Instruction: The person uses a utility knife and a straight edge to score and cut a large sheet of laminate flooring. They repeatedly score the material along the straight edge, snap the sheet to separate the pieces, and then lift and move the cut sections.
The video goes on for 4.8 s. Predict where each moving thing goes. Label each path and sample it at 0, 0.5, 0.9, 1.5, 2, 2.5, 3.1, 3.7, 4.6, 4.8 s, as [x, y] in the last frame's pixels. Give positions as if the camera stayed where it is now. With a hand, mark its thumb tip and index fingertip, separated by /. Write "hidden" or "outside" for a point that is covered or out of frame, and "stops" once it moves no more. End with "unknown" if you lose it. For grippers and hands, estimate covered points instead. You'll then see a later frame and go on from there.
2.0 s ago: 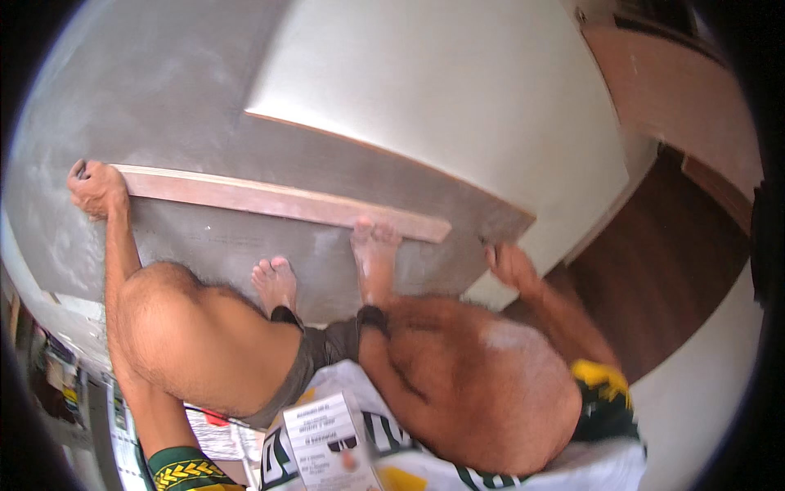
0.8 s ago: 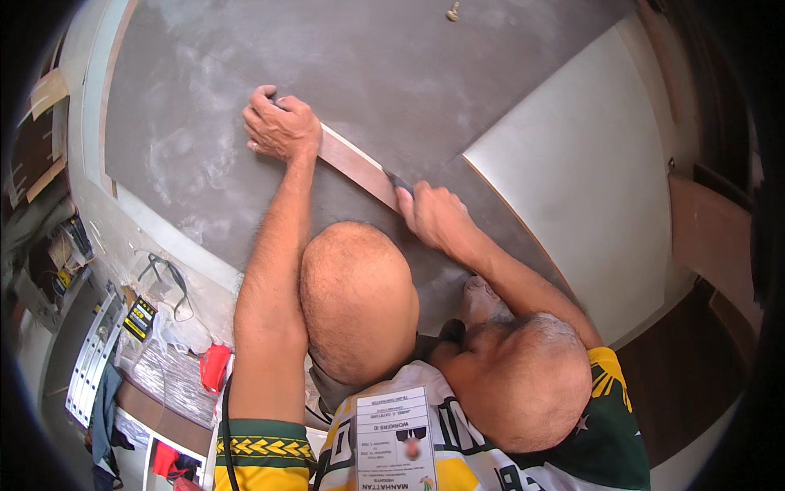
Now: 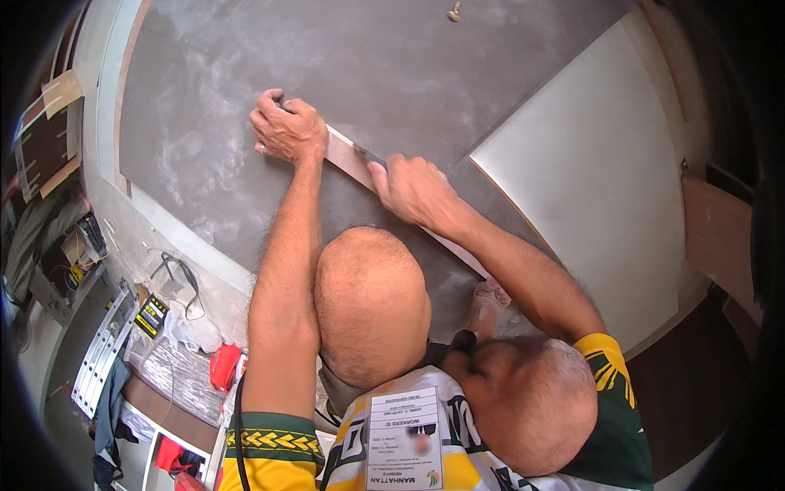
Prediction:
wooden straight edge strip: [363, 172] [366, 174] [397, 196] [400, 208] [406, 213] [408, 218] [403, 218] [435, 221] [438, 199] [443, 204]
black utility knife: [374, 160] [377, 165] [468, 241] [508, 276] [486, 259] [536, 306] [560, 330] [541, 298] [611, 280] [607, 283]
left hand: [289, 104]/[276, 96] [289, 105]/[276, 95] [284, 103]/[271, 94] [275, 99]/[259, 91] [272, 97]/[257, 90] [272, 94]/[257, 89] [267, 95]/[251, 90] [292, 87]/[273, 92] [305, 131]/[268, 130] [329, 136]/[296, 136]
right hand: [376, 166]/[400, 181] [380, 174]/[401, 190] [467, 247]/[482, 257] [511, 287]/[521, 294] [486, 267]/[496, 276] [536, 312]/[544, 320] [554, 331]/[561, 339] [538, 311]/[548, 303] [603, 287]/[615, 283] [596, 296]/[609, 296]

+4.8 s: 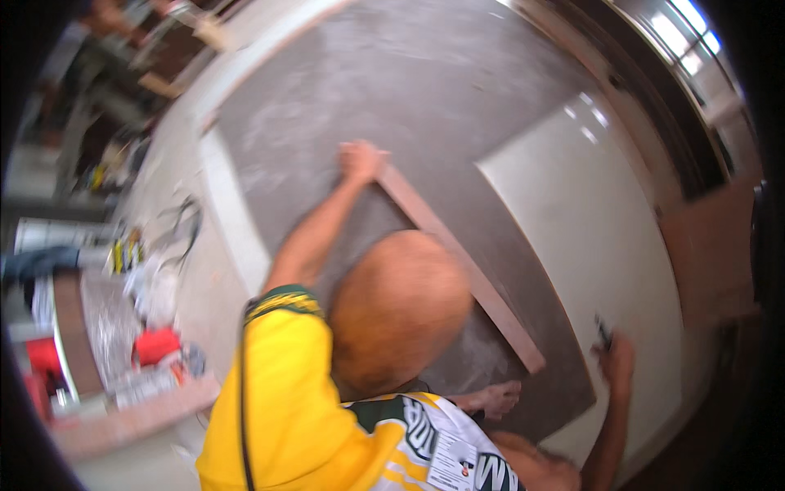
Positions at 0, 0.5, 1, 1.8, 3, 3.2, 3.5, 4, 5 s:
wooden straight edge strip: [451, 252] [476, 296] [523, 358] [520, 365] [523, 362] [522, 362] [520, 360] [520, 358] [509, 342]
black utility knife: [605, 335] [535, 388] [561, 444] [565, 449] stops
left hand: [388, 159]/[366, 153] [400, 186]/[390, 176] [438, 252]/[453, 224] [423, 229]/[448, 215] [421, 225]/[446, 210] [421, 226]/[445, 210] [419, 227]/[443, 210] [424, 231]/[448, 215] [432, 238]/[454, 218]
right hand: [594, 354]/[609, 350] [538, 402]/[552, 388] [548, 438]/[571, 434] [555, 438]/[557, 447] [563, 433]/[563, 441] stops

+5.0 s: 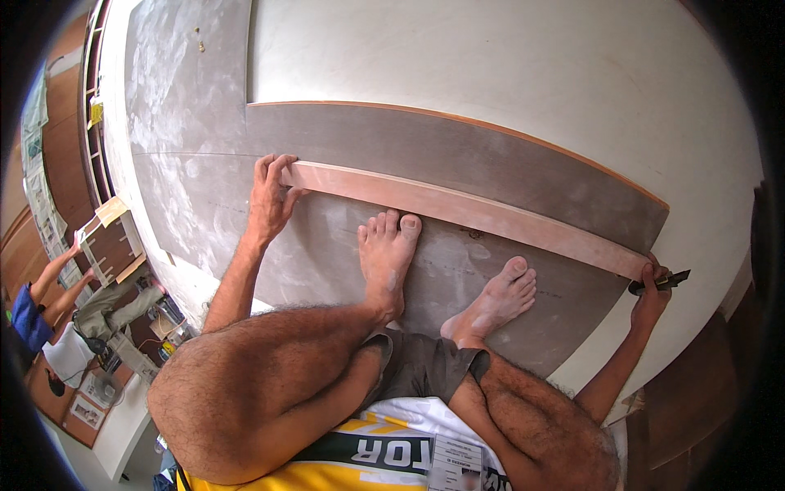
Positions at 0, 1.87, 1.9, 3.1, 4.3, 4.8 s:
wooden straight edge strip: [472, 211] [480, 213] [481, 214] [487, 215] [492, 217] [495, 217]

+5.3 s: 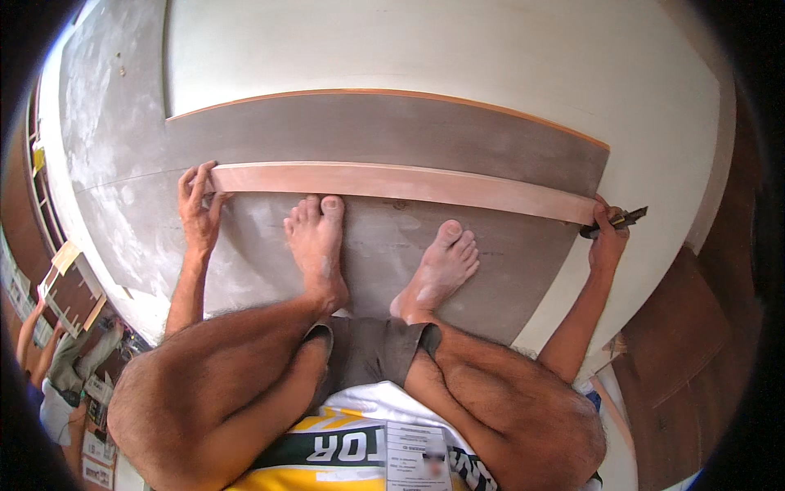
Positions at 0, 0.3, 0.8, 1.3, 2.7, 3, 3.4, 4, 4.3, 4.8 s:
wooden straight edge strip: [410, 183] [404, 183] [391, 182] [393, 183] [400, 185] [386, 185] [386, 185] [406, 191] stops
black utility knife: [619, 221] [617, 220] [615, 219] [611, 210] [611, 202] [563, 188] [439, 174] [496, 186] [581, 210] [487, 184]
left hand: [224, 193]/[212, 165] [224, 194]/[213, 165] [247, 181]/[187, 152] [252, 180]/[188, 154] [224, 150]/[205, 171] [227, 144]/[206, 169] stops
right hand: [598, 203]/[607, 214] [599, 201]/[607, 214] [597, 202]/[604, 215] [596, 209]/[603, 216] [596, 210]/[602, 204] [548, 199]/[562, 190] [438, 179]/[469, 182] [492, 193]/[519, 198] [583, 215]/[599, 221] [495, 192]/[515, 190]

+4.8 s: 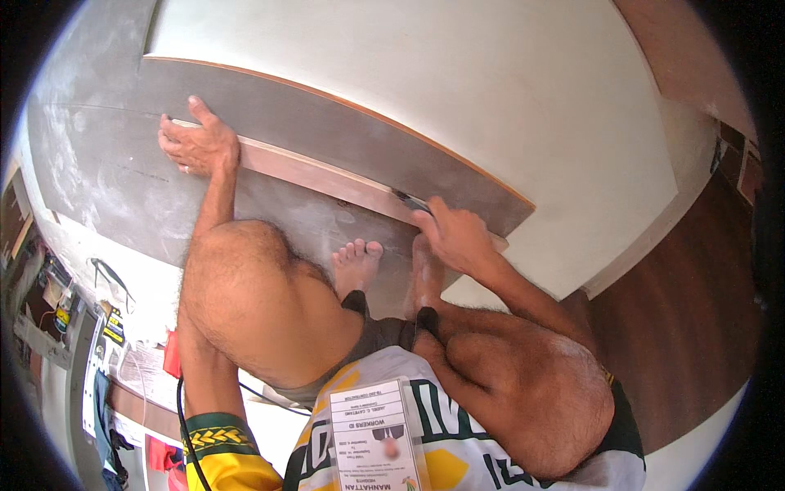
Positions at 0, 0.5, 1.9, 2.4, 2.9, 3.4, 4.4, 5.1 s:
wooden straight edge strip: [340, 184] [337, 186] [338, 188] [351, 188] [342, 181] [311, 167] [331, 174] [338, 179]
black utility knife: [416, 205] [382, 192] [408, 205] [564, 289] [436, 208] [323, 164] [355, 180] [535, 243]
left hand: [196, 99]/[163, 120] [197, 100]/[165, 121] [189, 103]/[160, 124] [190, 101]/[159, 121] [193, 98]/[163, 119] [189, 108]/[165, 119] [189, 105]/[163, 118] [181, 107]/[154, 125]
right hand: [421, 217]/[438, 215] [381, 200]/[405, 206] [401, 213]/[425, 218] [543, 268]/[550, 268] [434, 219]/[447, 219] [327, 176]/[353, 174] [365, 196]/[389, 195] [531, 249]/[543, 253]

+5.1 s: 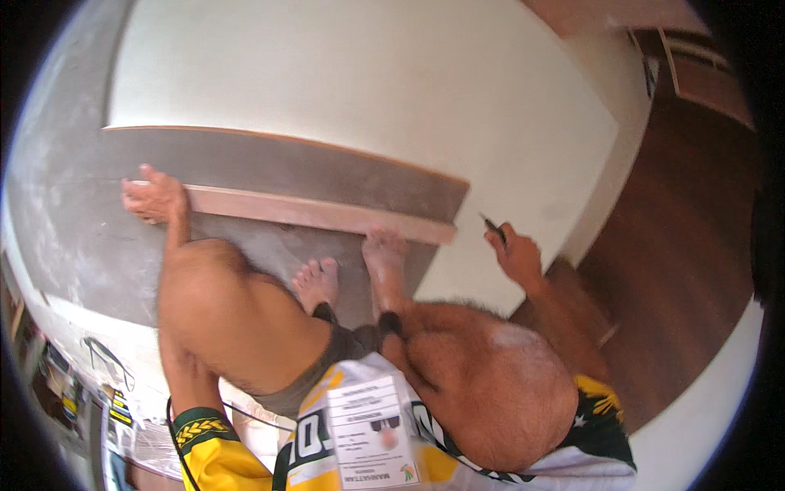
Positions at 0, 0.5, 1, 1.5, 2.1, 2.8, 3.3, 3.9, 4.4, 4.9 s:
wooden straight edge strip: [294, 211] [310, 172] [306, 156] [333, 170] [310, 174] [354, 60] [341, 74] stops
black utility knife: [495, 231] [535, 68] [485, 69] [466, 89] [479, 109] [479, 109] [479, 109] [479, 109] [464, 90] [95, 246]
large grey laminate sheet: [98, 196] [98, 196] [98, 196] [98, 196] [98, 196] [183, 179] [186, 253] [204, 253] [187, 176] [191, 162]
left hand: [151, 159]/[129, 178] [179, 153]/[152, 168] [185, 139]/[152, 160] [274, 298]/[274, 316] outside [319, 323]/[306, 336] [320, 414]/[313, 406] [315, 408]/[304, 399] [299, 336]/[300, 339] [219, 327]/[219, 325]
right hand: [493, 237]/[507, 239] [528, 85]/[535, 98] [498, 96]/[507, 79] [458, 100]/[470, 84] [372, 209]/[367, 181] [384, 127]/[384, 93] [357, 178]/[339, 151] [365, 153]/[356, 124] [462, 91]/[479, 85] [99, 183]/[127, 182]

